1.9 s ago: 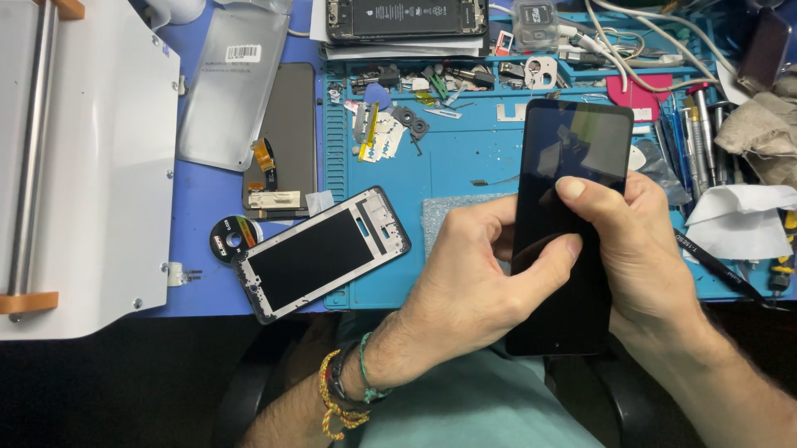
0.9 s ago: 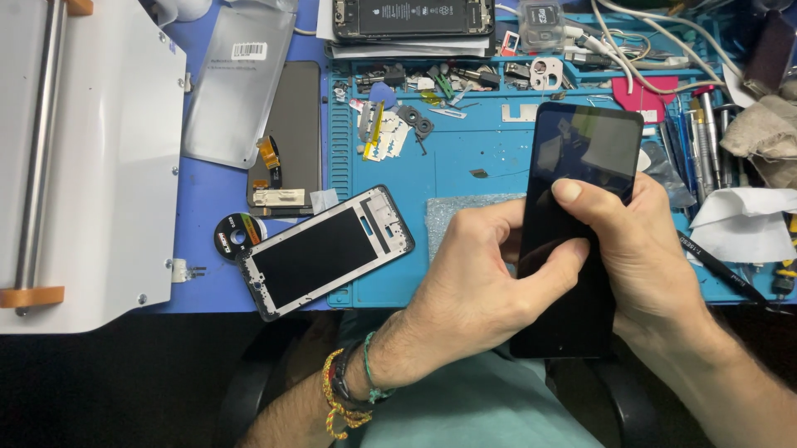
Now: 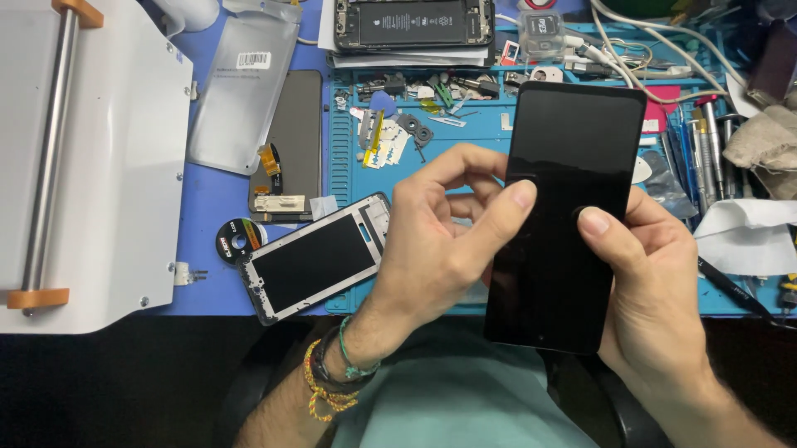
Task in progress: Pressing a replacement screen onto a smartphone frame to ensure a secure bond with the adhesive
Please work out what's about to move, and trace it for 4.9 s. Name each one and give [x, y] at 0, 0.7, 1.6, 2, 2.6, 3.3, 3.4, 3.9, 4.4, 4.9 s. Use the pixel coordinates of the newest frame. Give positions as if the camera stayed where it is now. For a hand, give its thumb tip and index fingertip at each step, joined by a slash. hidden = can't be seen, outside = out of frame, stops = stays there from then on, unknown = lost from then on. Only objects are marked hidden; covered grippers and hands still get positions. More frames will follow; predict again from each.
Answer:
black smartphone: [562, 219] [553, 217] [551, 216] [549, 215] [549, 215] [548, 211] [548, 211] [540, 214] [543, 221] [539, 223]
left hand: [527, 193]/[520, 182] [525, 180]/[533, 167] [524, 175]/[527, 172] [518, 174]/[518, 172] [515, 172]/[511, 170] [506, 165]/[502, 165] [504, 165]/[501, 165] [487, 165]/[489, 165] [489, 172]/[491, 172] [483, 169]/[487, 174]
right hand: [588, 216]/[579, 203] [571, 219]/[567, 208] [572, 215]/[563, 203] [570, 216]/[559, 207] [572, 215]/[569, 223] [573, 211]/[573, 223] [572, 211]/[572, 221] [564, 213]/[556, 211] [570, 218]/[561, 221] [567, 221]/[560, 226]

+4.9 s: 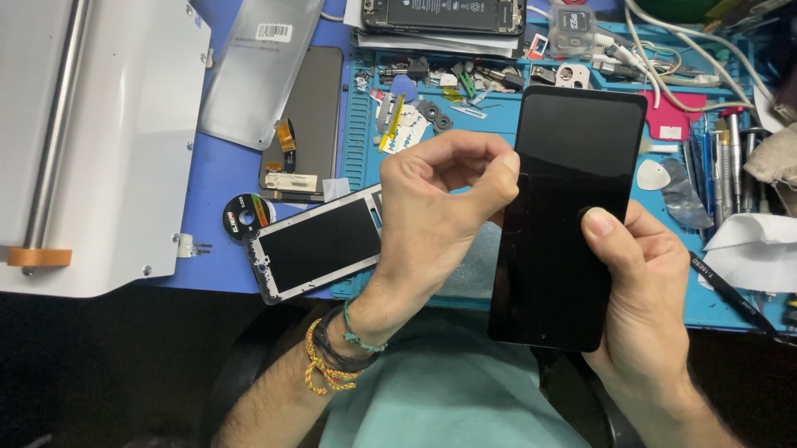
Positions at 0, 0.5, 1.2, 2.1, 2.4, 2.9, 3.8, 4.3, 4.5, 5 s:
black smartphone: [565, 219] [566, 220] [556, 218] [545, 224] [537, 224] [551, 224] stops
left hand: [515, 159]/[518, 164] [515, 159]/[520, 161] [510, 155]/[510, 159] [501, 163]/[503, 163] [496, 163]/[498, 167] [510, 163]/[510, 167] [514, 161]/[518, 164] [517, 164]/[520, 165] [519, 166]/[520, 167] [525, 168]/[527, 174]
right hand: [594, 219]/[584, 224] [595, 215]/[583, 228] [583, 214]/[576, 222] [567, 220]/[570, 238] [557, 218]/[557, 229] [572, 220]/[575, 237] [574, 216]/[570, 223] [575, 217]/[572, 228] [576, 215]/[577, 236] [576, 216]/[574, 235]

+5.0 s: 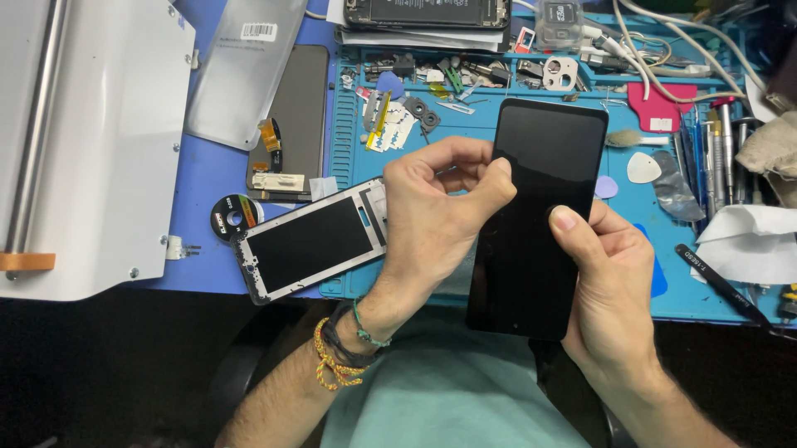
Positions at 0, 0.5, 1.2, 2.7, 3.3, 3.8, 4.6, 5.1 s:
black smartphone: [537, 220] [538, 221] [536, 222] [535, 227] [549, 220] [557, 224] [568, 228] [571, 228]
left hand: [506, 164]/[508, 170] [508, 166]/[511, 172] [512, 168]/[513, 180] [525, 181]/[529, 190] [544, 186]/[528, 208] [556, 198]/[497, 234] [560, 199]/[505, 241] [556, 195]/[506, 244]
right hand: [559, 212]/[559, 231] [562, 215]/[560, 229] [559, 216]/[557, 230] [556, 219]/[556, 232] [573, 215]/[570, 226] [570, 200]/[557, 208] [570, 191]/[557, 202] [581, 192]/[568, 200]

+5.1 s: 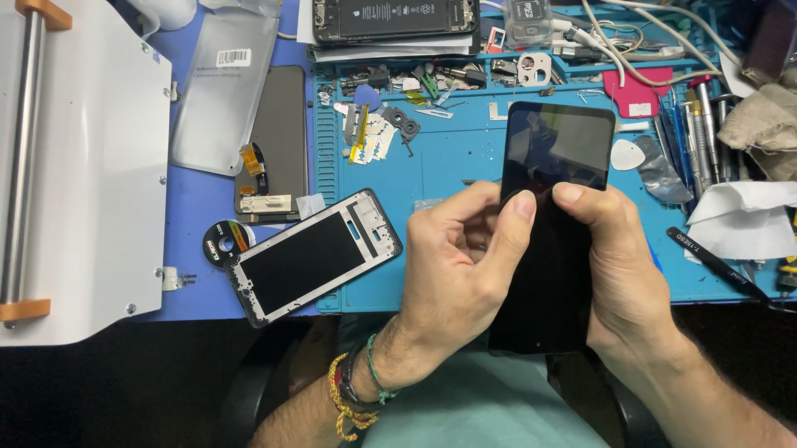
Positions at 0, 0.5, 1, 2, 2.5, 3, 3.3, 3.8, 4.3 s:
left hand: [529, 199]/[485, 251] [528, 198]/[496, 252] [523, 200]/[512, 245] [516, 200]/[508, 244] [517, 205]/[511, 245] [519, 206]/[514, 246] [525, 208]/[511, 250] [556, 234]/[563, 225] [558, 235]/[568, 225]
right hand: [559, 189]/[548, 198] [571, 189]/[561, 193] [578, 187]/[550, 182] [590, 185]/[558, 166] [598, 182]/[560, 169] [605, 182]/[575, 179] [609, 180]/[571, 166] [612, 184]/[583, 181] [612, 178]/[572, 168]

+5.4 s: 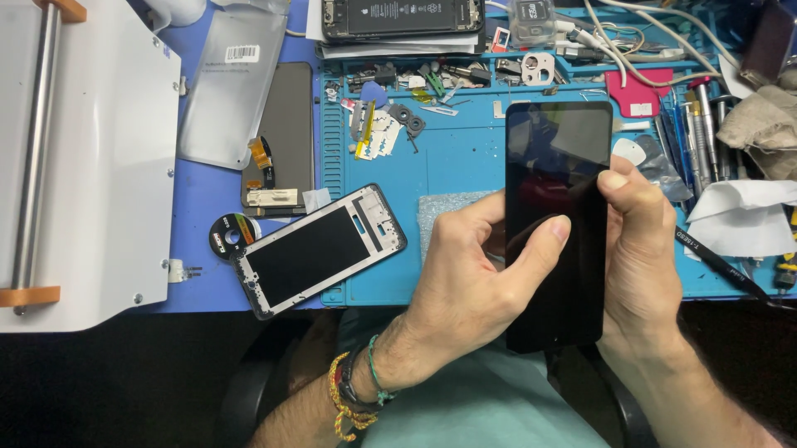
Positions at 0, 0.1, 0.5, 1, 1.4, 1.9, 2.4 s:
right hand: [604, 177]/[571, 161] [603, 178]/[569, 164] [606, 175]/[572, 161] [606, 175]/[572, 164] [599, 178]/[568, 167] [589, 183]/[550, 164] [584, 184]/[551, 177]

